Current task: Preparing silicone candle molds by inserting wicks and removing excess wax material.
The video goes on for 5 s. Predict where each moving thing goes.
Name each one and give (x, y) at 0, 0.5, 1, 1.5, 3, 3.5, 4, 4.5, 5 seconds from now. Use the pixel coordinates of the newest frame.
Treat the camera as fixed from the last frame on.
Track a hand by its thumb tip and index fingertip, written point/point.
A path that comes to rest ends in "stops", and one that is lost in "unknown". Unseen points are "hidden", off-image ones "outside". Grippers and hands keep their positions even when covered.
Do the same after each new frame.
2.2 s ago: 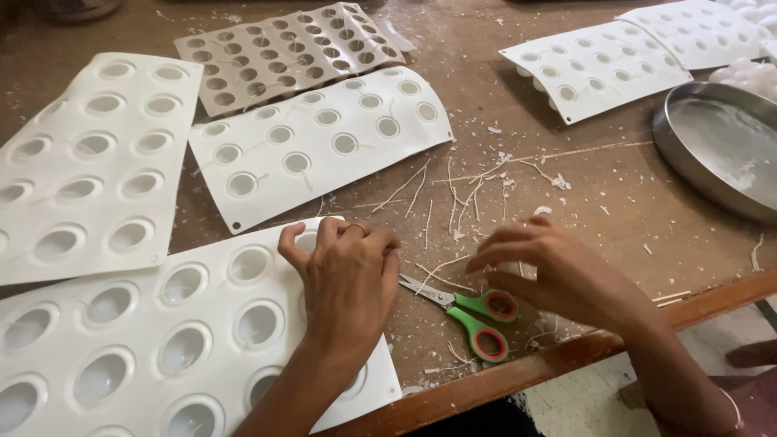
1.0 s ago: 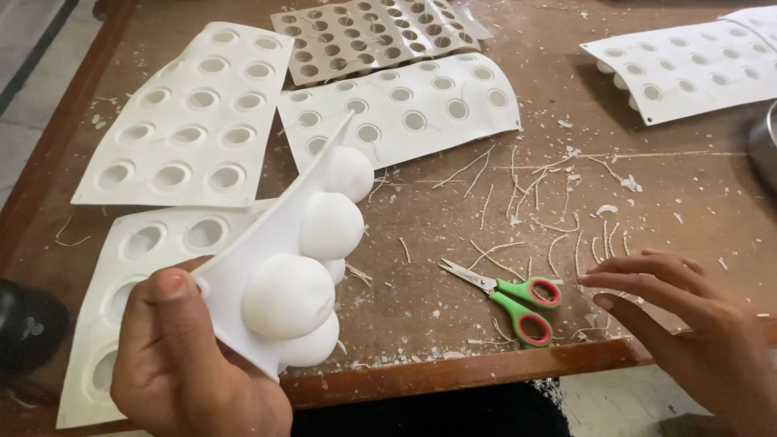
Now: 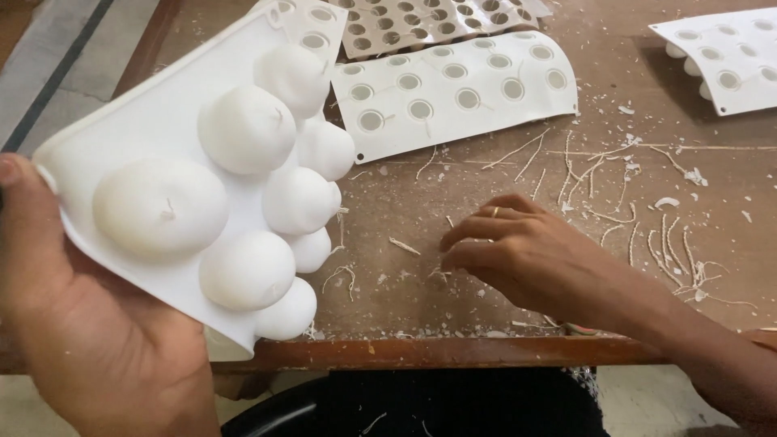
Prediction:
large white silicone sphere mold: (200, 194) (176, 199) (183, 200) (198, 199) (345, 258) (349, 258) (310, 237) (257, 196) (255, 194)
left hand: (17, 207)/(80, 156) outside/(71, 144) outside/(73, 145) outside/(88, 143) (381, 368)/(370, 293) (399, 349)/(393, 289) (265, 266)/(330, 259) (166, 260)/(239, 229) (167, 259)/(247, 227)
right hand: (455, 280)/(436, 274) (334, 266)/(328, 247) (335, 253)/(339, 269) (349, 270)/(342, 264) (498, 201)/(460, 229) (511, 193)/(472, 214) (518, 207)/(457, 237) (415, 292)/(387, 271) (423, 307)/(407, 295)

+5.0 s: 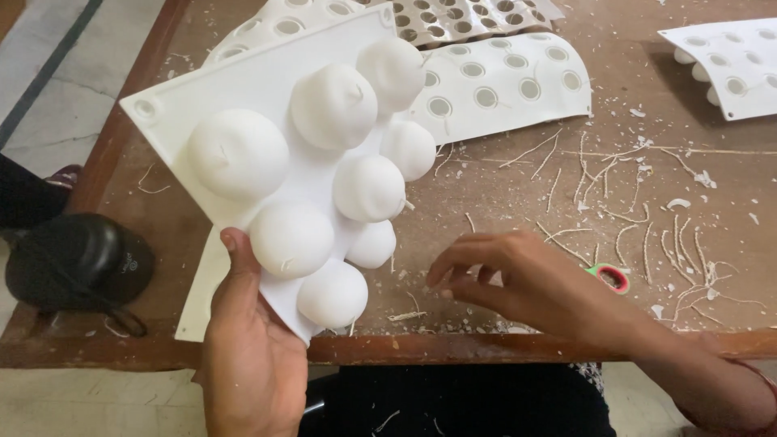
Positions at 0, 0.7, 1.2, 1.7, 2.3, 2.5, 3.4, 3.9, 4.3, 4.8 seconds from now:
large white silicone sphere mold: (285, 182) (368, 265) (352, 265) (324, 272) (328, 264) stops
white cotton wick strands: (527, 152) (527, 152) (527, 152) (505, 158) (480, 166) (531, 160) (569, 199) (566, 205) (551, 222) (558, 220)
left hand: (215, 238)/(281, 213) (449, 371)/(440, 299) (236, 254)/(194, 212) (190, 272)/(161, 230) (319, 229)/(300, 190) (467, 202)/(460, 165) (565, 202)/(554, 191) (547, 215)/(540, 211) (544, 220)/(533, 214) (547, 226)/(537, 218)
right hand: (448, 296)/(430, 284) (597, 316)/(577, 302) (533, 288)/(524, 251) (473, 166)/(458, 160) (493, 172)/(495, 168) (549, 177)/(547, 184) (573, 207)/(560, 203) (583, 210)/(575, 201) (582, 199)/(567, 193) (639, 196)/(626, 179)

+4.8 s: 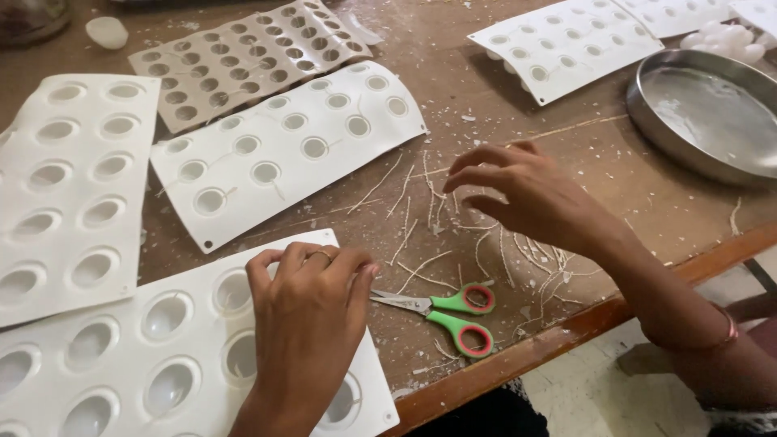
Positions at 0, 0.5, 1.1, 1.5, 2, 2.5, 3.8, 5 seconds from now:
white cotton wick strands: (375, 268) (390, 266) (392, 265) (390, 269) (398, 269) (400, 266) (396, 267) (422, 282)
hook-shaped wick piece: hidden hidden hidden hidden hidden outside (619, 210) (619, 210)
left hand: (374, 272)/(365, 266) (380, 273)/(374, 263) (376, 276)/(367, 268) (373, 278)/(365, 270) (383, 277)/(375, 271) (390, 275)/(380, 269) (385, 275)/(377, 269) (420, 292)/(412, 260)
right hand: (465, 207)/(452, 193) (683, 166)/(698, 150) (706, 166)/(719, 149) outside outside outside (738, 226)/(759, 226) (448, 290)/(439, 281)

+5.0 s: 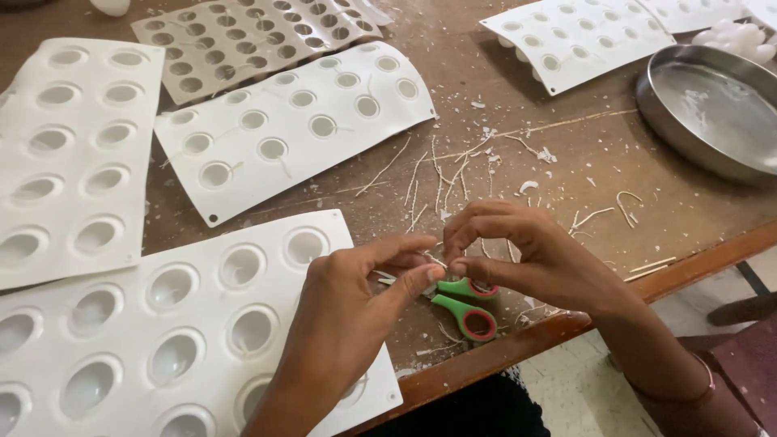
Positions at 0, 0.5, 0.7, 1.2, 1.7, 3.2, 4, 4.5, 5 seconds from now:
white cotton wick strands: (436, 261) (420, 267) (417, 268) (424, 281) (414, 319) (410, 320) (405, 337) (401, 329) (401, 324)
left hand: (434, 271)/(425, 240) (399, 268)/(396, 257) (398, 271)/(393, 258) (335, 264)/(329, 242) (411, 333)/(401, 315) (406, 335)/(399, 312) (386, 328)/(393, 319) (392, 339)/(392, 306) (379, 336)/(373, 295)
right hand: (458, 272)/(449, 263) (468, 247)/(452, 231) (451, 276)/(432, 249) (445, 295)/(436, 284) (430, 329)/(421, 309) (420, 338)/(415, 328) (421, 333)/(416, 324) (422, 311)/(416, 310) (426, 310)/(417, 307)

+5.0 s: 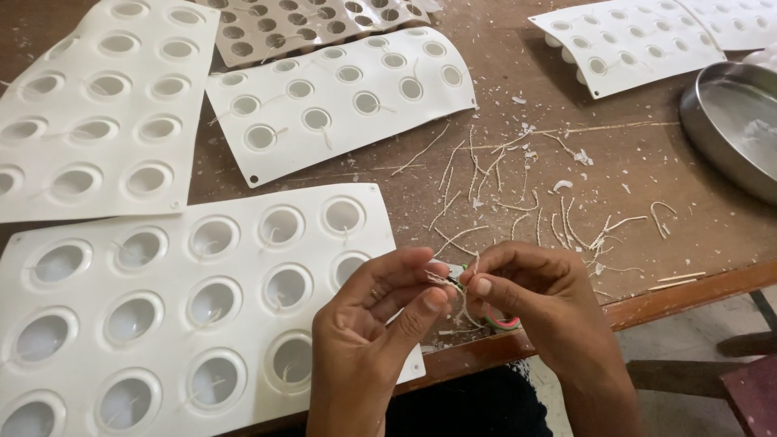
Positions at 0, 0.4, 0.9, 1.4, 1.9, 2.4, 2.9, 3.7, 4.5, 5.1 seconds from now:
white cotton wick strands: (456, 291) (451, 290) (453, 291) (458, 296) (461, 296) (468, 290) (461, 291) (428, 265) (443, 285) (441, 286)
left hand: (442, 296)/(433, 260) (451, 299)/(439, 270) (454, 294)/(437, 251) (455, 297)/(444, 247) (458, 299)/(450, 234) (472, 297)/(455, 269) (450, 291)/(449, 283) (377, 259)/(386, 257) (468, 284)/(469, 287) (455, 288)/(460, 292)
right hand: (479, 282)/(469, 279) (474, 289)/(466, 283) (473, 291)/(466, 277) (472, 298)/(463, 279) (472, 292)/(468, 277) (482, 278)/(474, 276) (480, 278)/(470, 278) (509, 254)/(498, 262) (492, 267)/(482, 268) (506, 265)/(487, 253)

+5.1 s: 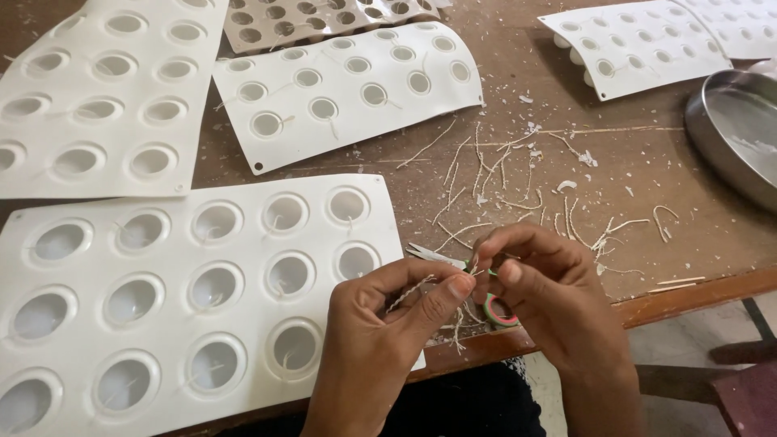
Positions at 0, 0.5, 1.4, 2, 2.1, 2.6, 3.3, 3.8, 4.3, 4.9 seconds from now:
white cotton wick strands: (447, 282) (450, 287) (457, 289) (457, 298) (457, 298) (442, 305) (453, 298) (432, 307) (454, 303) (454, 297)
left hand: (463, 284)/(466, 288) (467, 286)/(470, 291) (464, 290)/(466, 299) (465, 300)/(470, 300) (463, 304)/(467, 309) (415, 310)/(412, 317) (465, 300)/(466, 299) (462, 298)/(466, 295) (460, 300)/(465, 303) (438, 297)/(441, 314)
right hand: (513, 262)/(493, 250) (488, 281)/(481, 272) (484, 279)/(477, 262) (488, 297)/(480, 281) (490, 288)/(482, 279) (520, 251)/(511, 246) (474, 284)/(479, 275) (503, 265)/(491, 277) (476, 295)/(477, 284) (491, 264)/(491, 268)

